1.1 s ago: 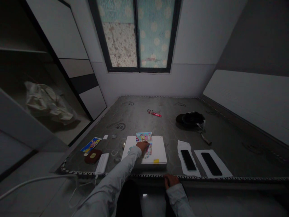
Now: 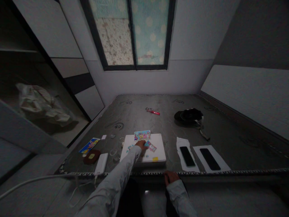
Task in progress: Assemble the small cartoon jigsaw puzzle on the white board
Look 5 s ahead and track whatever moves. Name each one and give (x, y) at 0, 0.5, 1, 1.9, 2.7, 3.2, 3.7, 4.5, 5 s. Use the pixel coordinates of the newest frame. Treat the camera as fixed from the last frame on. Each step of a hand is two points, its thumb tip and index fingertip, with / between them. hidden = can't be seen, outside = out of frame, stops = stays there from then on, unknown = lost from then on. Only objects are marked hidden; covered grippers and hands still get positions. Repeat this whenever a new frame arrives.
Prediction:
right hand: (167, 175)/(164, 174) (158, 166)/(155, 161) (148, 156)/(147, 148) (147, 147)/(147, 147) (151, 151)/(150, 147) (152, 154)/(150, 148) stops

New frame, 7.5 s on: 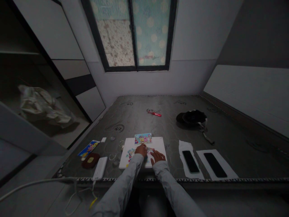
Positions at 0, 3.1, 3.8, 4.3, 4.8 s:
left hand: (146, 149)/(146, 148) (141, 157)/(141, 155) (147, 152)/(148, 153) (148, 153)/(148, 152) unknown
right hand: (151, 159)/(151, 153) (148, 153)/(148, 154) (154, 157)/(152, 153) stops

